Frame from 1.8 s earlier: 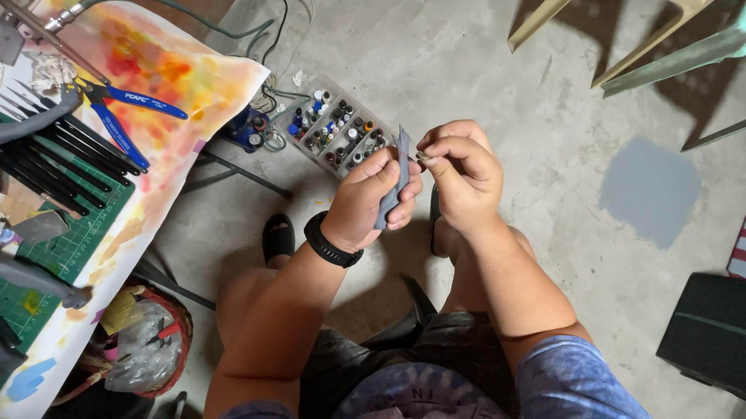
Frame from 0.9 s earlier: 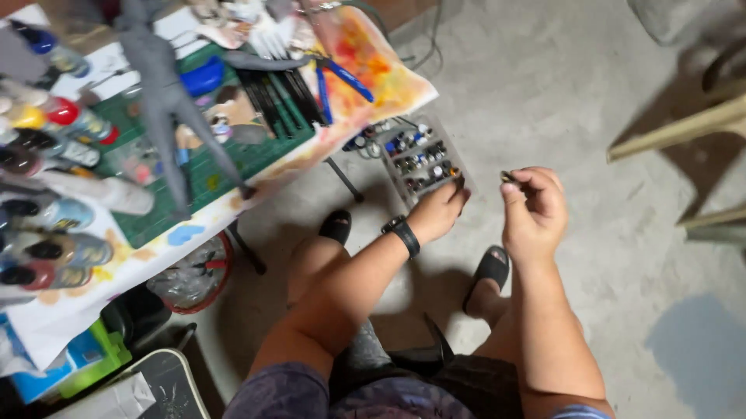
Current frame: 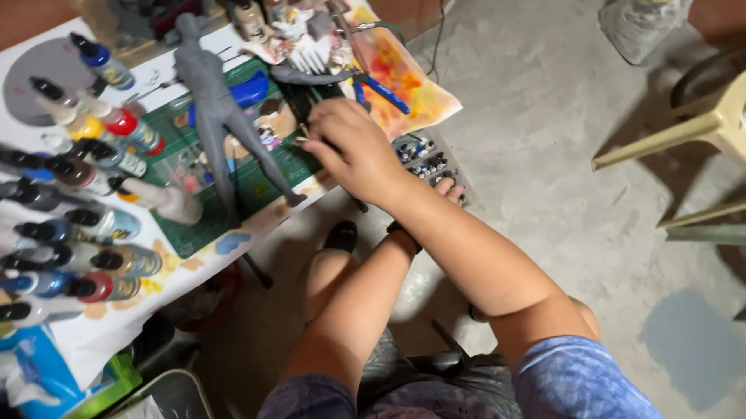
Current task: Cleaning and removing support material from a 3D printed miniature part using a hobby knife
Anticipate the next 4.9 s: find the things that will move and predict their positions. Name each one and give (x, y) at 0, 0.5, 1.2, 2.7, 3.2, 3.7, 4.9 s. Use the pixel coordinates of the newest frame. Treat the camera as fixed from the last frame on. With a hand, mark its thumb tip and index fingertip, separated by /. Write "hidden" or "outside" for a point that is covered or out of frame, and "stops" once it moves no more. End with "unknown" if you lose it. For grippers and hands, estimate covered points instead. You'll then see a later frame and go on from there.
gray 3D printed figure arm: (483, 209) (488, 219) (493, 224) (495, 229) (489, 234) (492, 230) (490, 228)
gray sandpaper piece: (303, 139) (513, 219) (504, 211) (508, 216) (508, 218) (525, 209) (524, 211)
left hand: (456, 187)/(460, 187) (488, 220)/(496, 215) (490, 228)/(498, 219) (494, 230)/(504, 222) (491, 230)/(502, 221) (490, 230)/(501, 223) (485, 233)/(497, 222)
right hand: (299, 144)/(310, 142) (518, 216)/(526, 212) (509, 206)/(511, 208) (513, 218)/(513, 212) (513, 218)/(505, 218) (533, 213)/(523, 210) (537, 215)/(521, 211)

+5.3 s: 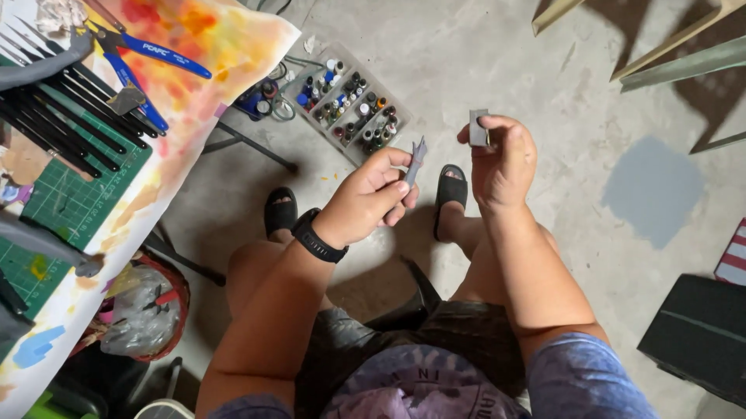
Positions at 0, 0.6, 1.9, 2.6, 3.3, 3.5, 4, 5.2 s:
gray 3D printed figure arm: (410, 173) (414, 179) (399, 176) (400, 171) (398, 176) (397, 166) stops
gray sandpaper piece: (479, 127) (425, 167) (426, 170) (421, 163) (416, 166) (446, 151) (414, 150) (411, 154)
left hand: (402, 188)/(416, 168) (406, 189)/(420, 169) (402, 185)/(410, 164) (400, 183)/(407, 166) (403, 183)/(408, 165) (401, 174)/(402, 151) (401, 167)/(397, 156) (406, 167)/(401, 154)
right hand: (506, 131)/(485, 122) (425, 165)/(434, 157) (423, 164)/(427, 165) (415, 160)/(414, 162) (416, 162)/(416, 162) (448, 148)/(451, 144) (415, 152)/(415, 153) (412, 152)/(414, 154)

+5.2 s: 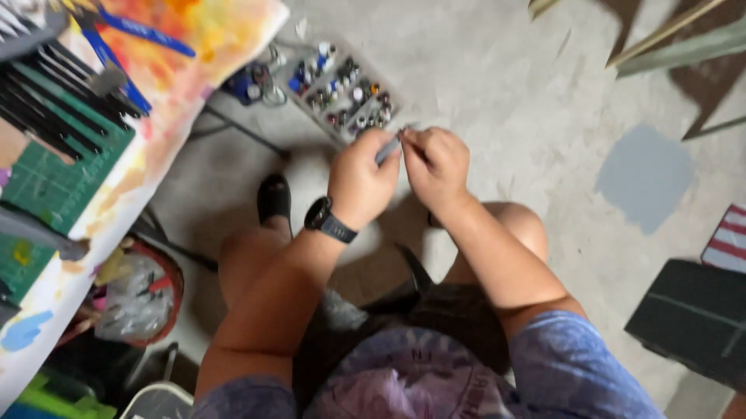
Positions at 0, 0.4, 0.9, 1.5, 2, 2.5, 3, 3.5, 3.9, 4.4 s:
gray sandpaper piece: (403, 136) (402, 136) (404, 136) (408, 139) (414, 136) (413, 126) (413, 125) (412, 124) (465, 109) (448, 121)
left hand: (398, 149)/(393, 136) (396, 149)/(393, 135) (389, 144)/(388, 133) (394, 145)/(390, 131) (399, 149)/(397, 132) (401, 146)/(401, 135) (401, 147)/(402, 134) (393, 146)/(390, 131) (377, 145)/(391, 122) (382, 148)/(394, 125)
right hand: (404, 134)/(406, 137) (406, 134)/(405, 140) (406, 137)/(405, 142) (410, 140)/(408, 142) (416, 136)/(417, 135) (413, 125)/(414, 125) (418, 119)/(418, 120) (419, 119)/(417, 119) (477, 97)/(482, 98) (458, 107)/(463, 105)

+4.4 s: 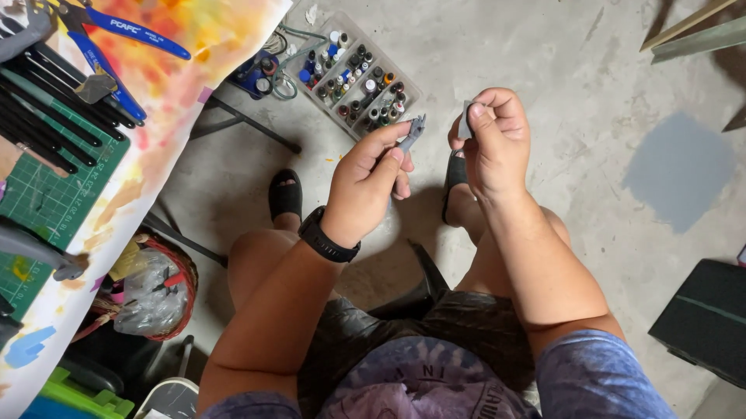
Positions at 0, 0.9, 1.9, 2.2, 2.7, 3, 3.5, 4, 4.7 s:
gray 3D printed figure arm: (404, 143) (408, 161) (402, 158) (405, 157) (422, 156) (423, 156) (418, 159) (420, 161) (420, 148)
gray sandpaper piece: (465, 121) (442, 139) (442, 140) (452, 152) (452, 159) (446, 160) (444, 173) (441, 167) (440, 155)
left hand: (393, 153)/(407, 127) (410, 164)/(420, 133) (407, 160)/(416, 125) (408, 153)/(420, 132) (414, 158)/(419, 145) (415, 158)/(419, 146) (415, 160)/(412, 150) (423, 163)/(419, 156) (411, 148)/(419, 140)
right hand: (477, 105)/(482, 103) (444, 134)/(450, 137) (445, 143)/(449, 146) (450, 157)/(462, 159) (447, 164)/(462, 166) (439, 166)/(456, 168) (434, 172)/(451, 176) (433, 164)/(448, 170) (446, 158)/(453, 150)

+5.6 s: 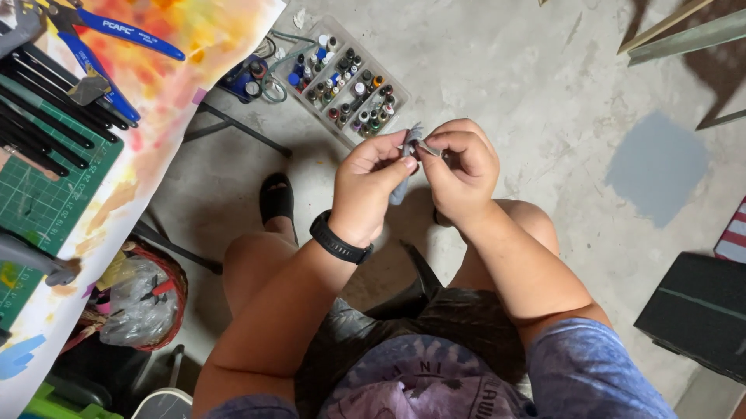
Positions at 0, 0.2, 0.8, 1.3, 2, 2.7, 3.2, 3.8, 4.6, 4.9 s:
gray 3D printed figure arm: (404, 165) (407, 168) (407, 156) (416, 159) (424, 167) (413, 161) (411, 161) (405, 155) (409, 164) (407, 164)
gray sandpaper piece: (428, 148) (432, 149) (450, 135) (470, 127) (450, 164) (446, 159) (444, 161) (461, 162) (442, 162) (448, 162)
left hand: (411, 158)/(403, 134) (416, 163)/(407, 141) (418, 158)/(420, 138) (415, 160)/(422, 147) (413, 160)/(420, 158) (414, 159)/(421, 146) (412, 160)/(419, 147) (405, 158)/(412, 142) (412, 164)/(419, 147) (413, 165)/(421, 150)
right hand: (421, 142)/(434, 142) (424, 140)/(430, 142) (448, 133)/(459, 126) (472, 124)/(482, 123) (444, 157)/(444, 156) (441, 158)/(443, 156) (443, 160)/(443, 157) (455, 160)/(457, 157) (436, 163)/(440, 160) (445, 165)/(450, 158)

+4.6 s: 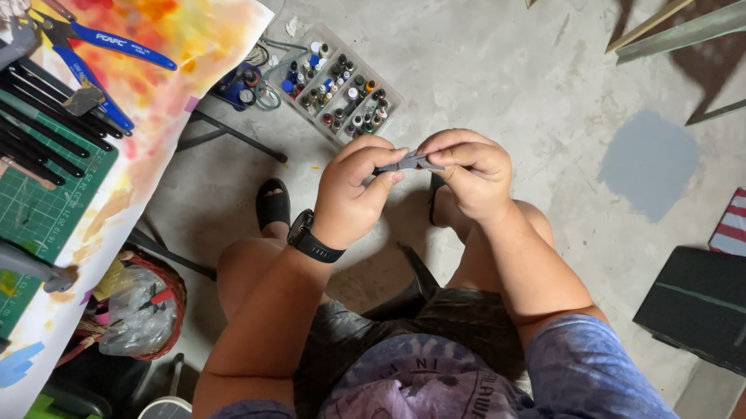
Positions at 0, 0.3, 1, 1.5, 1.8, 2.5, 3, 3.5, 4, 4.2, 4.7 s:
gray 3D printed figure arm: (397, 165) (396, 166) (415, 174) (419, 174) (418, 172) (399, 149) (358, 134) (356, 127) stops
gray sandpaper piece: (430, 163) (436, 163) (440, 169) (453, 149) (450, 140) (408, 162) (405, 170) (398, 180) (420, 168) (397, 165) (387, 161)
left hand: (401, 166)/(406, 149) (402, 166)/(408, 151) (399, 163)/(408, 169) (407, 166)/(407, 173) (409, 165)/(405, 172) (394, 146)/(393, 143) (373, 145)/(361, 115) (371, 137)/(365, 114) (372, 133)/(363, 113) (374, 137)/(366, 119) (372, 138)/(359, 137)
right hand: (424, 164)/(429, 161) (433, 165)/(438, 159) (437, 166)/(439, 164) (447, 146)/(447, 141) (443, 137)/(444, 132) (410, 156)/(410, 153) (400, 172)/(405, 165) (396, 186)/(398, 178) (423, 171)/(423, 164) (398, 176)/(397, 166) (391, 170)/(385, 168)

